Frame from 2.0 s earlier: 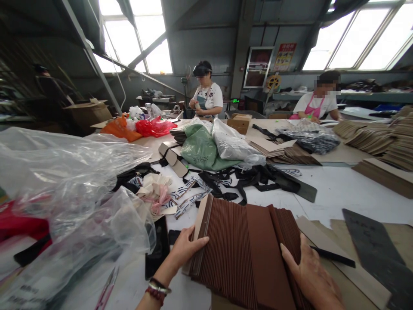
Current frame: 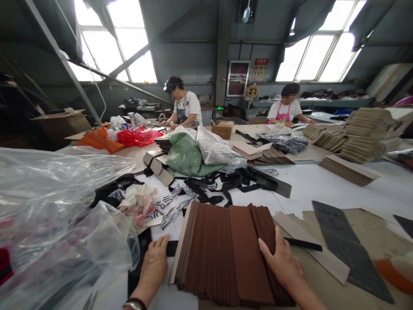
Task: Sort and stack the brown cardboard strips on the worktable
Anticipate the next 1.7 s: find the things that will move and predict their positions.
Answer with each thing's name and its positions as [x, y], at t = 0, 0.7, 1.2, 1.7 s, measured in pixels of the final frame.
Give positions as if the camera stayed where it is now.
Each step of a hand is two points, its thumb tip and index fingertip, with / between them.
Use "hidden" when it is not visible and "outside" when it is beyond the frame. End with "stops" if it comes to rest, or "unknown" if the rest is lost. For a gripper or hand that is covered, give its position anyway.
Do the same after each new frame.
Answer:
black strap: [303, 245] [308, 248] [297, 275] [295, 265]
left hand: [156, 252]/[168, 236] [170, 236]/[173, 240] [190, 226]/[183, 235] [190, 240]/[179, 243]
right hand: [263, 237]/[276, 229] [277, 239]/[274, 240] [275, 217]/[266, 226] [268, 220]/[277, 233]

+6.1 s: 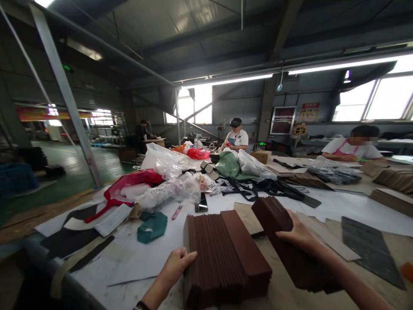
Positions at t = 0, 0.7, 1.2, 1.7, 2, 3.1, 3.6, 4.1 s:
large stack of brown cardboard strips: [223, 256] [196, 268] [195, 264] [200, 233] [201, 230] hidden hidden [188, 233]
small bunch of brown cardboard strips: [290, 244] [219, 247] [213, 245] [215, 251] [215, 250] [202, 238] [206, 242] [214, 248]
right hand: [280, 229]/[288, 207] [206, 231]/[212, 211] [201, 231]/[206, 209] [230, 238]/[208, 234] [228, 241]/[214, 240] [203, 215]/[195, 224] [199, 279]/[184, 245] [207, 248]/[197, 241]

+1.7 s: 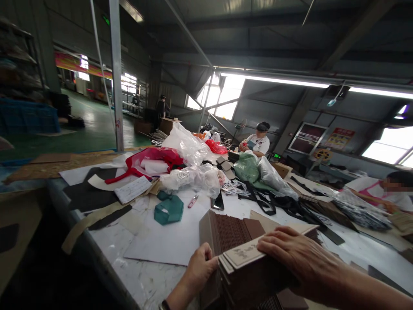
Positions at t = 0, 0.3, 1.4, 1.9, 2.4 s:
large stack of brown cardboard strips: [226, 237] [227, 233] hidden hidden [212, 231]
small bunch of brown cardboard strips: [265, 274] [251, 266] [242, 248] [239, 252] [245, 261]
right hand: [284, 264]/[257, 251] [267, 261]/[251, 254] [242, 222]/[231, 228] [230, 292]/[211, 245] [240, 259]/[227, 247]

